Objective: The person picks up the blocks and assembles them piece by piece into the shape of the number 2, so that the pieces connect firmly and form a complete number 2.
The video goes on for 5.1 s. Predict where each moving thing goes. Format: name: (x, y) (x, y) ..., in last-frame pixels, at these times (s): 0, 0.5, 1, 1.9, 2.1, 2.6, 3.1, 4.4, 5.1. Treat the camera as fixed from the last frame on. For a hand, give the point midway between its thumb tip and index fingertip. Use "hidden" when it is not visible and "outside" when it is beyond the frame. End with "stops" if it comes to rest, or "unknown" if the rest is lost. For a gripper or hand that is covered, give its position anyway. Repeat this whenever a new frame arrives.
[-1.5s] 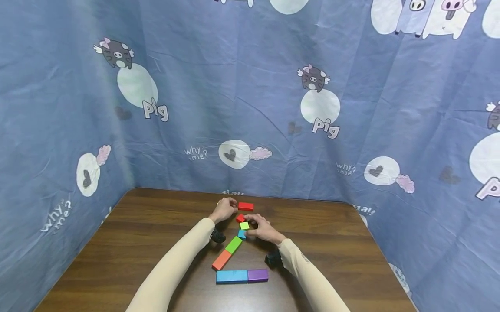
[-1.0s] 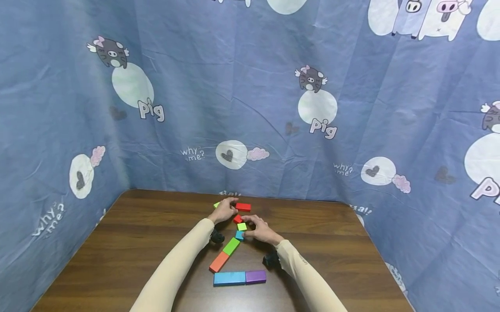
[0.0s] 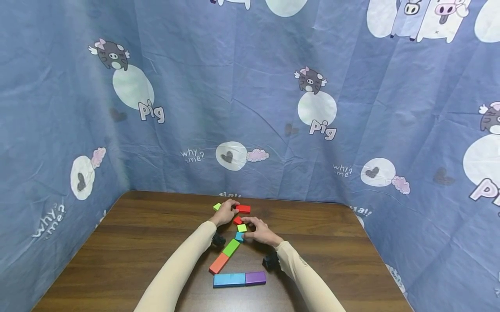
red rectangular block: (243, 209) (242, 210) (236, 209) (225, 211) (224, 212) (222, 216) (224, 218) stops
left hand: (232, 207) (231, 207) (226, 207) (214, 210) (213, 211) (212, 214) stops

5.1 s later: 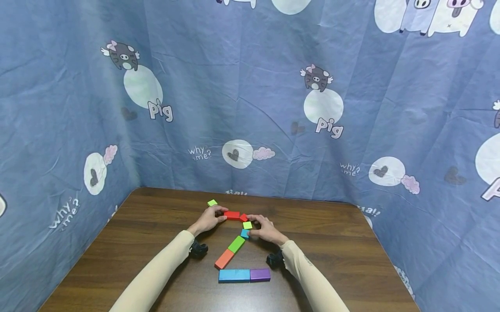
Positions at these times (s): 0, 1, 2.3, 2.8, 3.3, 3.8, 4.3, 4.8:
left hand: (221, 213) (221, 212) (207, 212) (196, 205) (202, 202) stops

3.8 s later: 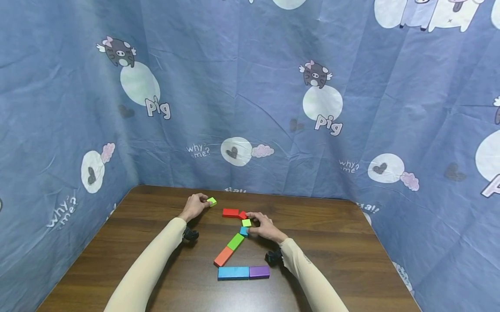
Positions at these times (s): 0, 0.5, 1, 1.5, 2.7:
small lime green cube: (212, 202) (211, 202) (212, 205) (212, 207) (218, 211)
left hand: (203, 200) (204, 201) (203, 202) (204, 205) (209, 210)

